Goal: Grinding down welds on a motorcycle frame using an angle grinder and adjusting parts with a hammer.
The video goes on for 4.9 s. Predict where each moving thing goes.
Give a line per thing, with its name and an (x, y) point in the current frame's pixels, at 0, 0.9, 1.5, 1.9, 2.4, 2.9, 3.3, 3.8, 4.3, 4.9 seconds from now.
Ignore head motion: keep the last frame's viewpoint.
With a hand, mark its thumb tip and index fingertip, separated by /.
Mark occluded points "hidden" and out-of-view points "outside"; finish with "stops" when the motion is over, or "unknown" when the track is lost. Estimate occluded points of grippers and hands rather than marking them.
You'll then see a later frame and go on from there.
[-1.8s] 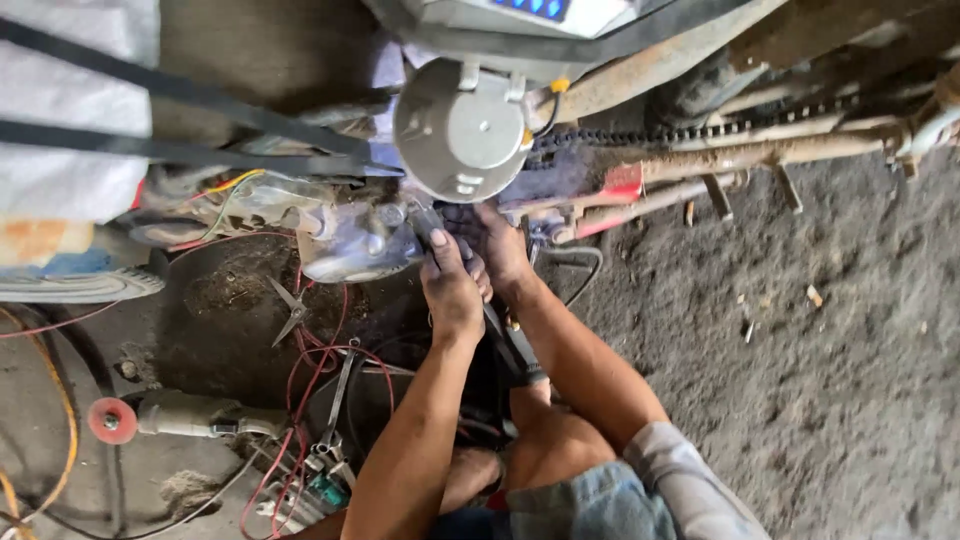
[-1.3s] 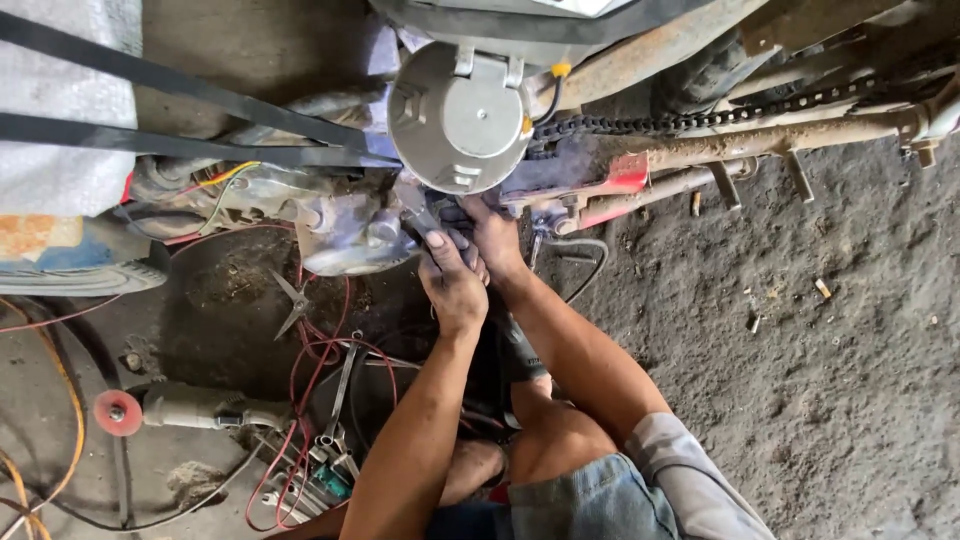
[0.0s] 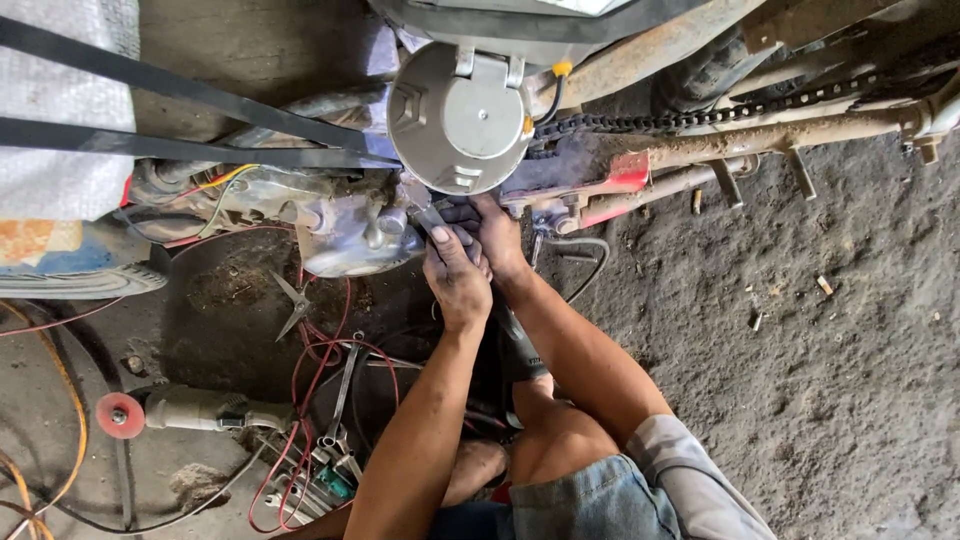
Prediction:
claw hammer with dark handle: (439, 235) (438, 239) (441, 232) (419, 313) (308, 444) (254, 453) (269, 442) (295, 433) (303, 428) (308, 426)
left hand: (435, 229)/(473, 241) (429, 230)/(471, 242) (435, 229)/(474, 244) (379, 266)/(440, 300) (293, 446)/(346, 453) (233, 454)/(295, 452) (253, 440)/(311, 450) (283, 430)/(332, 444) (294, 423)/(342, 442) (300, 423)/(347, 443)
right hand: (474, 190)/(452, 204) (476, 185)/(451, 204) (472, 190)/(454, 196) (469, 189)/(472, 201) (453, 255)/(465, 264) (476, 186)/(445, 196) (459, 172)/(442, 183) (470, 172)/(436, 184) (451, 180)/(457, 179) (461, 177)/(447, 189)

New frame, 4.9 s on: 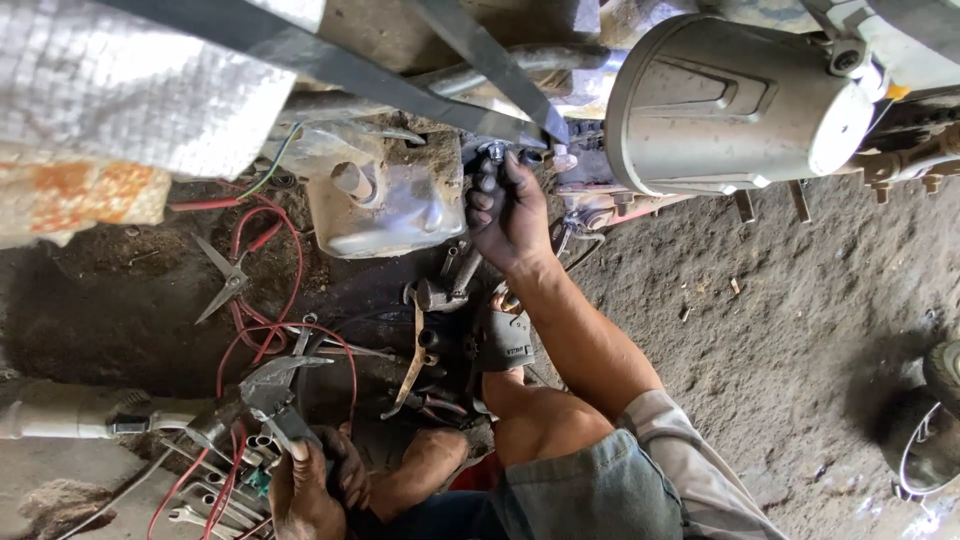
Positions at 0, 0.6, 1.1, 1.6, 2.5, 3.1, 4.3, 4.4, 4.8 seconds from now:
claw hammer with dark handle: (300, 438) (302, 435) (309, 428) (332, 413) (342, 404) (371, 399) (379, 304) stops
grey angle grinder with red disc: (75, 411) (75, 411) (75, 411) (75, 411) (75, 411) (75, 411) (82, 409) (83, 405) (72, 442)
left hand: (295, 435)/(344, 453) (301, 434)/(332, 460) (308, 429)/(351, 446) (338, 412)/(353, 454) (357, 403)/(369, 442) (381, 387)/(383, 388) (171, 377)/(171, 400) (174, 372)/(176, 401) (130, 429)/(135, 443)
right hand: (505, 158)/(487, 170) (501, 160)/(494, 164) (520, 163)/(490, 171) (505, 158)/(490, 172) (506, 158)/(489, 170) (507, 154)/(488, 164) (768, 486)/(756, 469) (775, 503)/(763, 484) (802, 528)/(788, 488)

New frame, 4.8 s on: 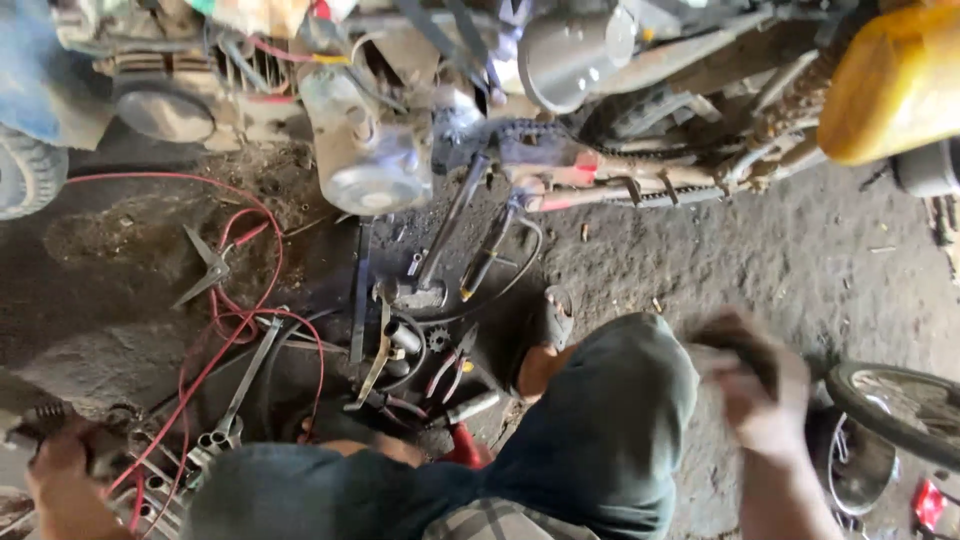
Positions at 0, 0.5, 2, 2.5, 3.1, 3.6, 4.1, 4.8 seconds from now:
grey angle grinder with red disc: (30, 423) hidden (507, 217) (496, 197) (493, 197) (508, 192) (478, 193) (477, 200)
right hand: (704, 366)/(693, 346) (450, 329)/(457, 320) (516, 226)/(530, 220) (513, 200)/(524, 200) (523, 188)/(530, 199) (557, 173)/(562, 184) (497, 182)/(504, 190) (512, 198)/(513, 208)

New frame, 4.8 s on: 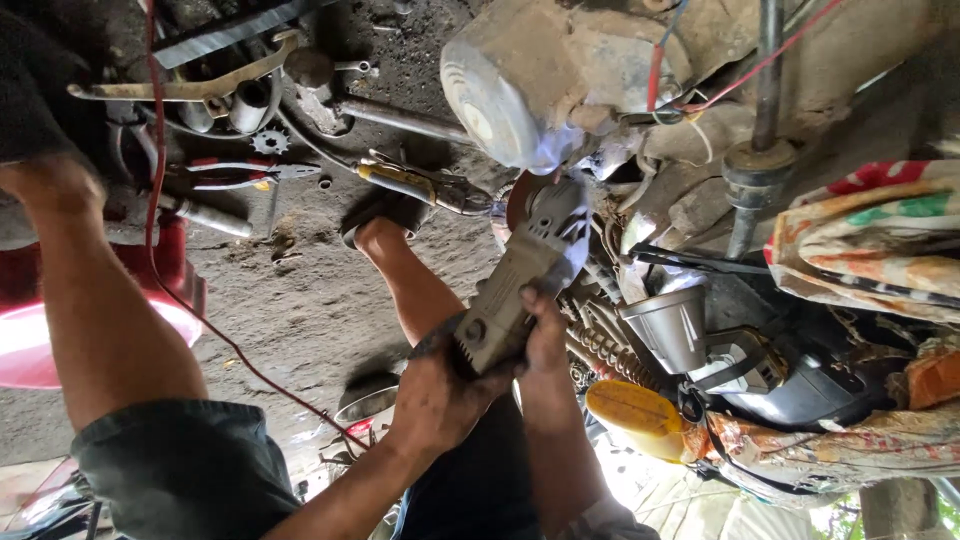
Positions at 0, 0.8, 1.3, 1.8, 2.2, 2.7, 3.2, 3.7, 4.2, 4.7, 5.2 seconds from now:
grey angle grinder with red disc: (521, 279) (529, 270) (531, 268) (521, 293) (528, 273) (527, 267) (472, 335) (101, 242) (162, 219) (169, 195) (157, 187)
left hand: (521, 373)/(473, 317) (528, 362)/(485, 312) (531, 362)/(483, 321) (522, 380)/(482, 332) (529, 366)/(492, 315) (528, 360)/(498, 320) (473, 457)/(413, 377) (244, 330)/(142, 301) (254, 286)/(171, 228) (277, 281)/(192, 232) (269, 277)/(189, 232)
right hand: (526, 291)/(508, 273) (538, 279)/(525, 254) (540, 277)/(525, 252) (529, 304)/(509, 276) (541, 281)/(531, 255) (543, 273)/(531, 253) (479, 367)/(453, 345) (549, 187)/(541, 175) (540, 158)/(542, 150) stops

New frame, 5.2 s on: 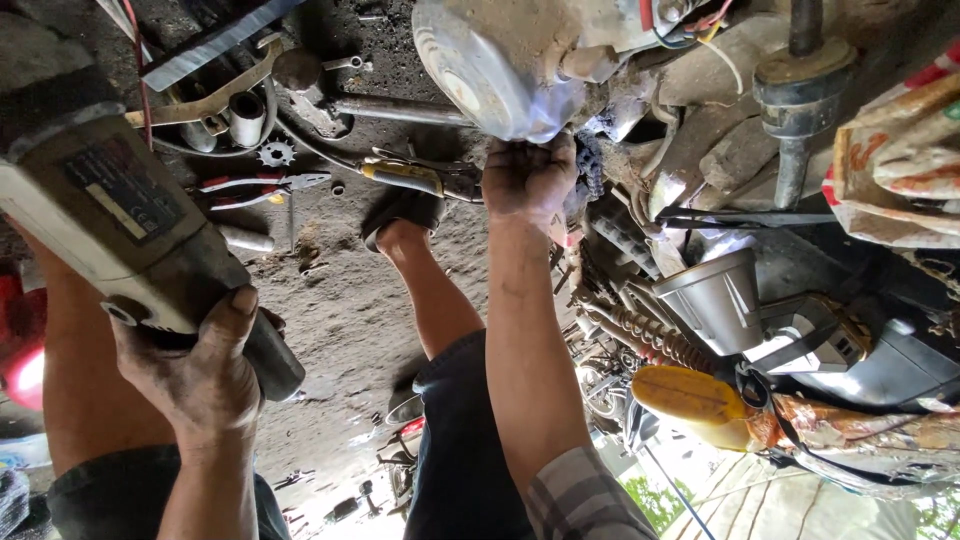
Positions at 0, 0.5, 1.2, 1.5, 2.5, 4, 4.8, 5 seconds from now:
grey angle grinder with red disc: (113, 210) (112, 209) (113, 206) (109, 203) (104, 199) (112, 190) stops
left hand: (249, 293)/(159, 254) (250, 291)/(164, 254) (251, 287)/(173, 252) (249, 286)/(167, 246) (243, 281)/(164, 238) (248, 275)/(156, 223) (252, 273)/(164, 230) (247, 275)/(155, 225)
right hand: (549, 127)/(547, 116) (546, 129)/(540, 128) (546, 135)/(534, 138) (548, 135)/(536, 143) (550, 133)/(536, 114) (537, 126)/(534, 123) (544, 125)/(541, 104) (541, 125)/(543, 109)

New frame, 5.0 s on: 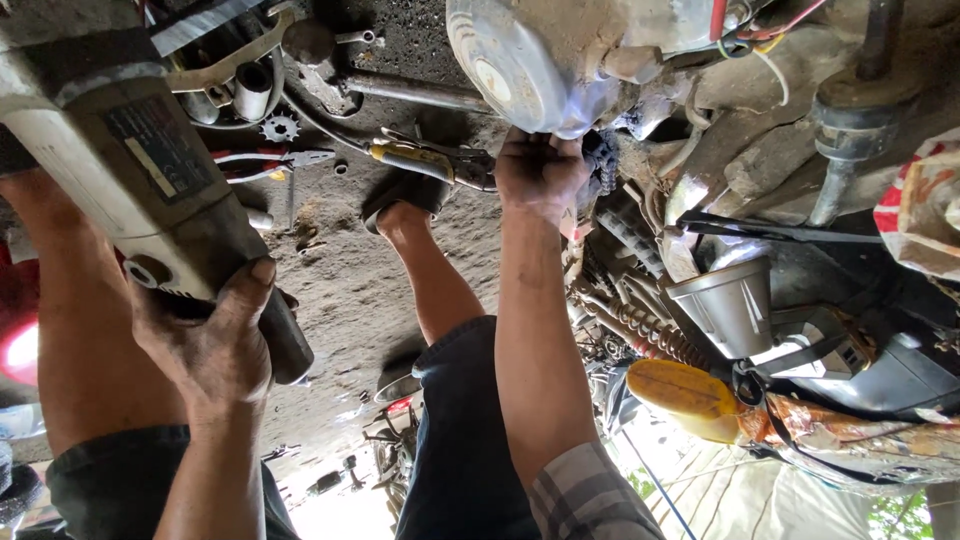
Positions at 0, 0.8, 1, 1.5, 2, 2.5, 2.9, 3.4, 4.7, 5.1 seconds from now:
left hand: (268, 266)/(174, 211) (271, 262)/(184, 212) (267, 261)/(184, 217) (271, 259)/(185, 210) (272, 259)/(184, 207) (270, 258)/(182, 210) (273, 257)/(193, 211) (269, 261)/(184, 216) (272, 260)/(198, 215) (266, 262)/(186, 218)
right hand: (562, 119)/(566, 102) (576, 120)/(567, 128) (586, 118)/(564, 114) (576, 127)/(568, 116) (566, 120)/(564, 120) (561, 122)/(564, 104) (576, 117)/(569, 98) (581, 123)/(563, 130) (574, 122)/(562, 110) (581, 127)/(563, 123)

